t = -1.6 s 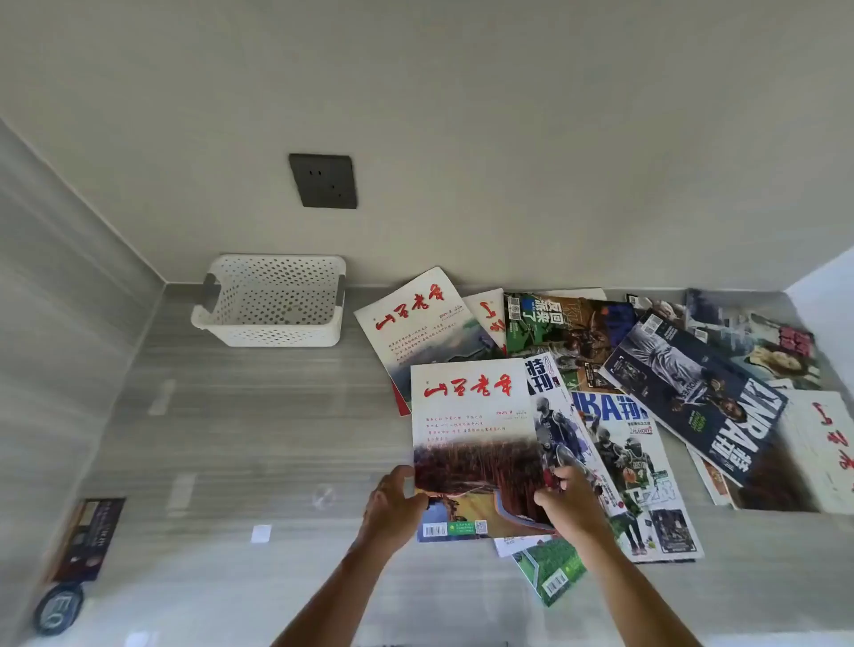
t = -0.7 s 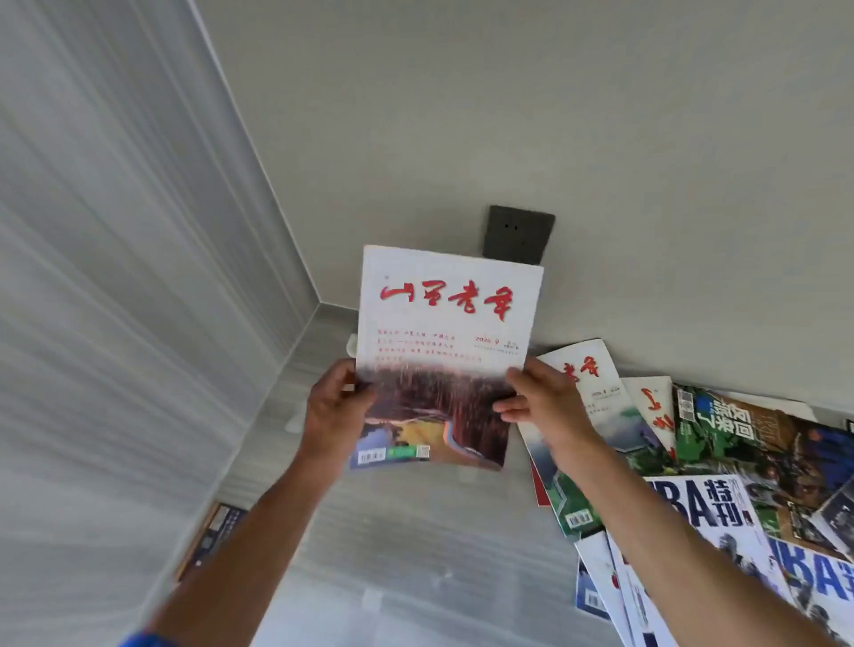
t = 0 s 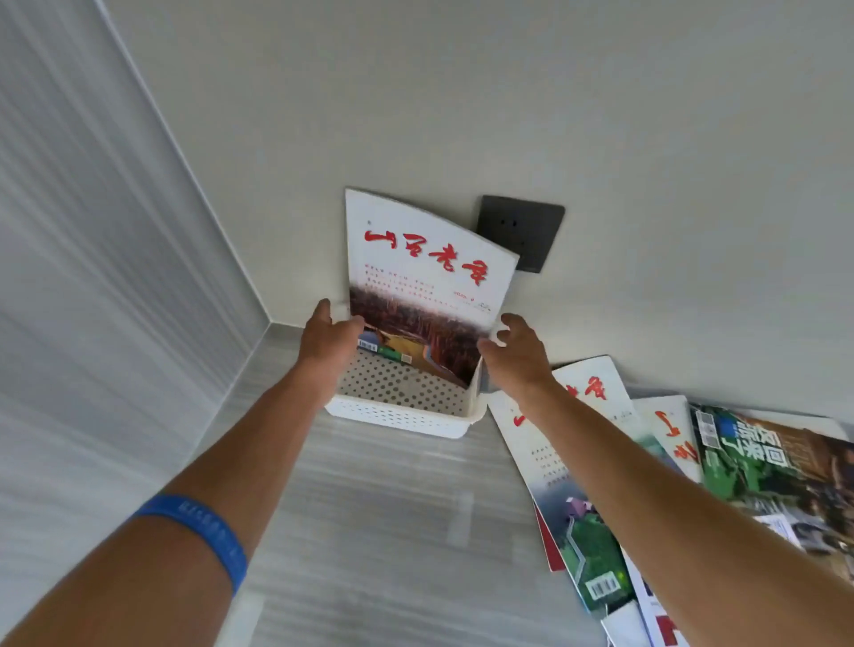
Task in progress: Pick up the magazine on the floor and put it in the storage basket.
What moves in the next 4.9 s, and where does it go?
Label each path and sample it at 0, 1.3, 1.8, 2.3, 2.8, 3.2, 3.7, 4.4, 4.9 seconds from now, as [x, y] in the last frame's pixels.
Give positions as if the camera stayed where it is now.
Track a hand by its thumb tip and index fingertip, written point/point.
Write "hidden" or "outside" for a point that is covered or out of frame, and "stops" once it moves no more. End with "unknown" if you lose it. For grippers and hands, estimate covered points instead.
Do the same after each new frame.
white magazine with red title and brown forest cover: [423, 291] [541, 306] stops
white magazine with red title and green landscape cover: [567, 487] [607, 477] [602, 464] [547, 430] [682, 378] [506, 283] [429, 357] stops
white perforated plastic basket: [404, 398] [404, 398] [404, 398] [404, 398] [410, 422] [414, 466] stops
left hand: [355, 319]/[331, 301] [593, 575]/[591, 562] [577, 533]/[573, 486] [444, 482]/[453, 454] [463, 467]/[453, 449] [436, 523]/[430, 470] [421, 545]/[433, 471] outside outside
right hand: [483, 337]/[492, 318] [683, 553]/[698, 523] [656, 576]/[658, 541] [602, 474]/[597, 447] [764, 450]/[740, 409] [550, 362]/[553, 339] [502, 403]/[516, 388] outside outside

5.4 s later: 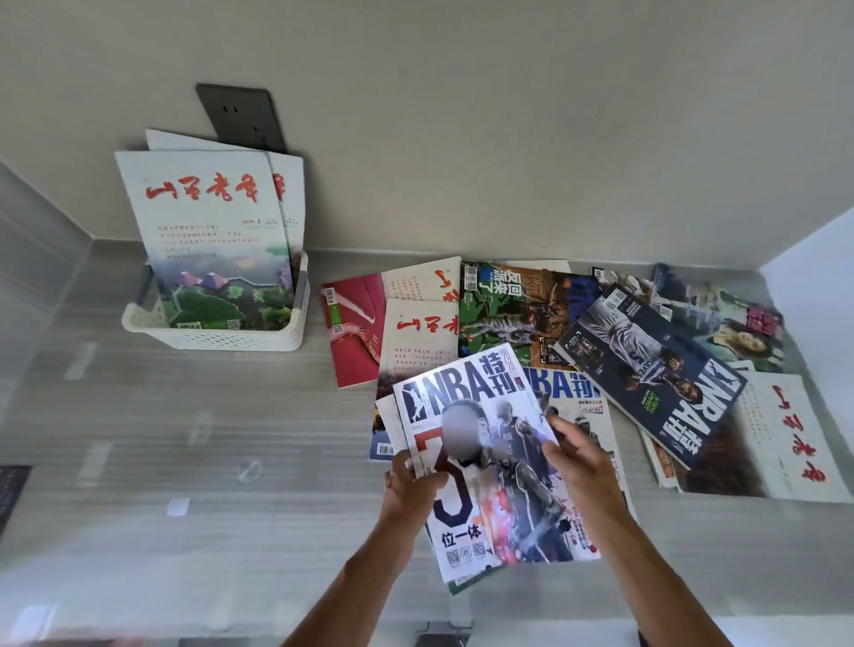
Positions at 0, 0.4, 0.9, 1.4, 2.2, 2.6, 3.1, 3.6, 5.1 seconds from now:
white NBA magazine with big red 3: [491, 460] [392, 352] [237, 349] [193, 220] [210, 240] [210, 240] [210, 240] [210, 240] hidden
white magazine with red title and green landscape cover: [391, 416] [391, 416] [391, 416] [391, 416] [464, 471] [470, 471] [460, 467] [286, 344] [212, 244]
left hand: [445, 478]/[425, 454] [326, 386]/[327, 364] [180, 377]/[175, 352] [137, 237]/[130, 221] [378, 476]/[384, 444] [427, 494]/[423, 467] [398, 468]/[404, 447] [205, 390]/[199, 362] [147, 275]/[141, 257]
right hand: [541, 445]/[540, 419] [472, 386]/[469, 357] [323, 353]/[317, 333] [273, 241]/[252, 244] [457, 425]/[453, 408] [516, 459]/[523, 441] [473, 465]/[478, 439] [348, 376]/[338, 342] [295, 271]/[298, 253]

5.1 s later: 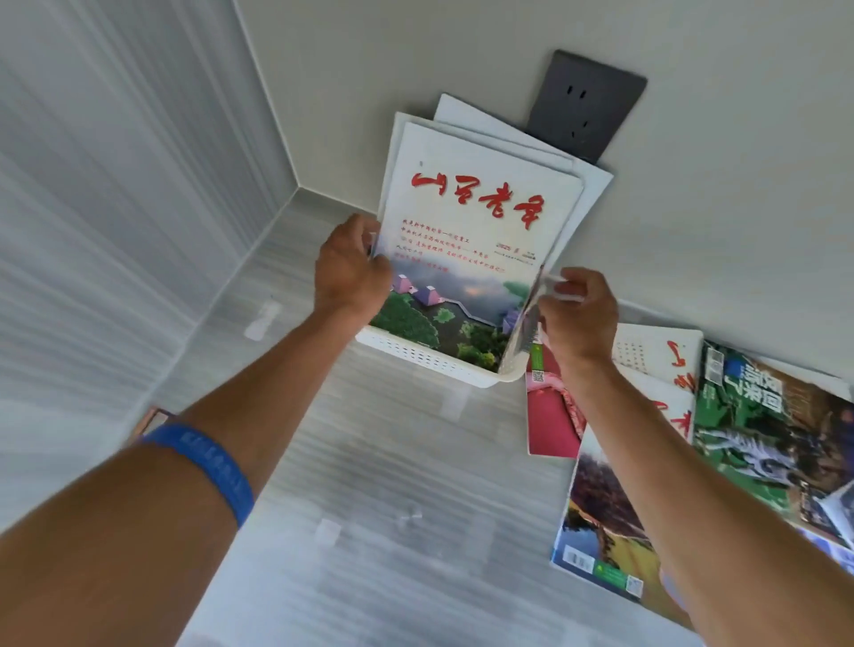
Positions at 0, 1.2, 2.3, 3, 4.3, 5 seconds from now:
white magazine with red title and brown forest cover: [621, 500] [643, 504] [531, 466] [462, 218] [487, 243] [487, 243]
white and pink magazine with red title: [600, 380] [600, 380] [600, 380] [600, 380] [563, 500] [568, 456]
left hand: [386, 264]/[386, 241] [626, 523]/[626, 542] [437, 481]/[457, 470] [360, 193]/[377, 186] [511, 499]/[504, 448] [509, 484]/[528, 463]
right hand: [544, 307]/[556, 287] [722, 642]/[728, 614] [626, 511]/[624, 485] [541, 262]/[527, 238] outside/[564, 586] [647, 485]/[659, 461]

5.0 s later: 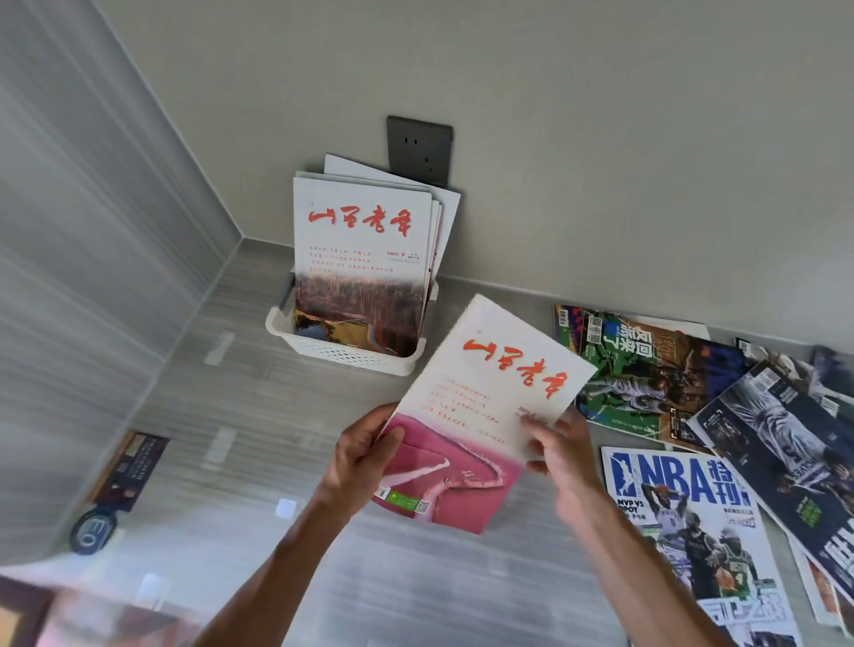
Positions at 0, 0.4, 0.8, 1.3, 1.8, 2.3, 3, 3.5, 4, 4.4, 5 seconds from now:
white and pink magazine with red title: [478, 416] [404, 360] [367, 337] [348, 266] [361, 265] stops
white NBA magazine with blue title: [701, 547] [701, 547] [701, 547] [701, 547] [701, 547] [721, 579] [607, 561] [604, 563] [525, 502] [398, 280] [352, 254]
left hand: [400, 427]/[413, 409] [328, 382]/[332, 359] [278, 334]/[281, 318] [267, 237]/[266, 236] [378, 358]/[364, 322] [556, 512]/[551, 464] [568, 530]/[522, 487] [527, 524]/[519, 492] [458, 462]/[482, 448] [316, 278]/[320, 247] [281, 248]/[287, 236]
right hand: [515, 417]/[530, 400] [465, 386]/[457, 371] [434, 335]/[424, 320] [407, 258]/[400, 251] [458, 383]/[470, 357] [658, 577]/[698, 545] [547, 572]/[561, 519] [551, 586]/[556, 537] [569, 487]/[576, 473] [467, 278]/[463, 267] [425, 251]/[412, 258]

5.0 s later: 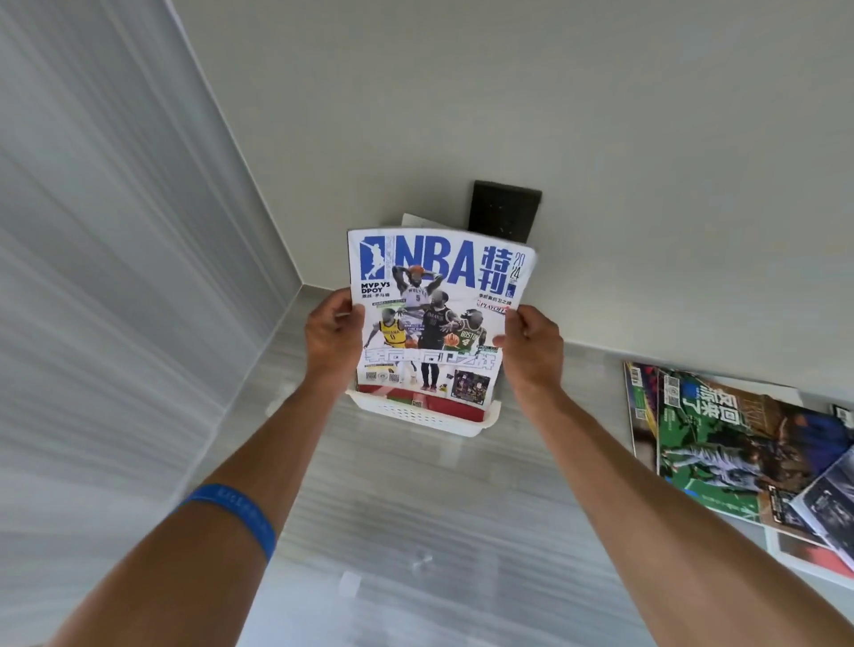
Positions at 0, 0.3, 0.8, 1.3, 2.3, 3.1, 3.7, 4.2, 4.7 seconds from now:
white NBA magazine with blue title: [434, 317] [429, 320] [398, 253] stops
dark NBA magazine with green court cover: [745, 447] [745, 447] [745, 447] [744, 448] [600, 613] [470, 376] [428, 330] [511, 283] [511, 283]
white magazine with red title and purple night scene: [643, 407] [643, 407] [643, 407] [643, 407] [643, 407] [643, 407] [643, 407] [643, 407] [692, 442]
left hand: [361, 310]/[370, 299] [370, 344]/[357, 321] [580, 505]/[577, 445] [548, 597]/[560, 481] [548, 555]/[556, 545] [406, 373]/[408, 348] [358, 326]/[358, 317] [545, 528]/[536, 466] [513, 539]/[523, 481]
right hand: [509, 315]/[495, 322] [481, 358]/[483, 328] [646, 540]/[651, 501] [688, 497]/[695, 446] outside [562, 384]/[561, 379] [485, 334]/[493, 314] [632, 497]/[637, 464] [620, 514]/[646, 470]

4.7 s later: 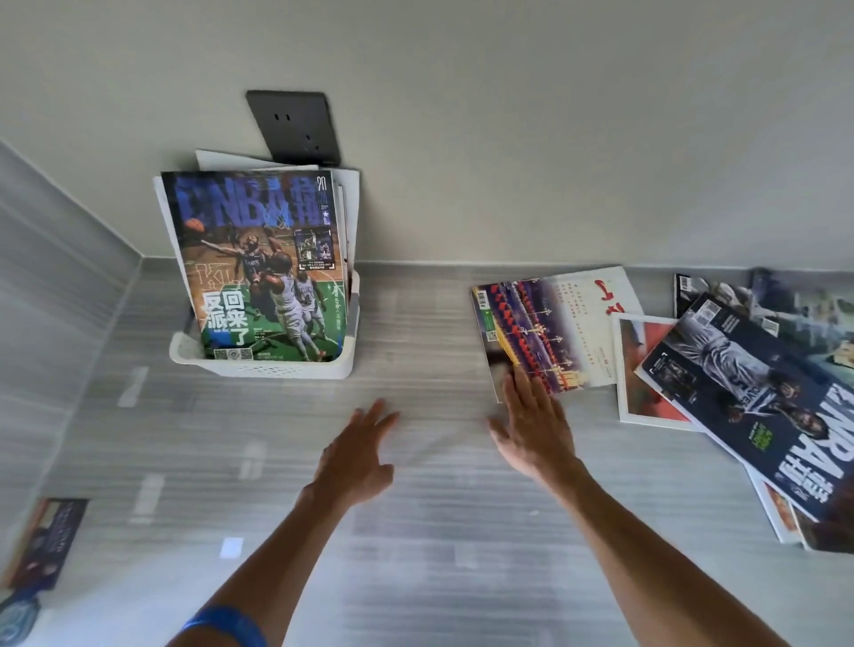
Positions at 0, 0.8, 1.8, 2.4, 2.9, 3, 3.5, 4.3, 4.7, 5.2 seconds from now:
white magazine with red title and purple night scene: [554, 334] [514, 454] [252, 226] [265, 261] [265, 261] [265, 261] [265, 261] [265, 261] [265, 261] hidden
navy NBA magazine with white-jersey player: [754, 400] [754, 400] [754, 400] [754, 400] [754, 400] [774, 402] [562, 448] [400, 454] [185, 220] [243, 263]
left hand: [389, 463]/[397, 407] [449, 459]/[463, 459] [163, 292]/[153, 267] [394, 395]/[387, 336] [532, 500]/[513, 404] [531, 503]/[512, 406] [463, 412]/[453, 383] [335, 414]/[344, 404] [101, 239]/[98, 227] [177, 278]/[175, 264]
right hand: [488, 415]/[510, 370] [521, 541]/[513, 528] [290, 255]/[299, 236] [450, 396]/[454, 368] [675, 438]/[705, 394] [687, 426]/[737, 384] [528, 545]/[521, 487] [461, 433]/[462, 419] [313, 236]/[298, 227] [315, 276]/[317, 250]

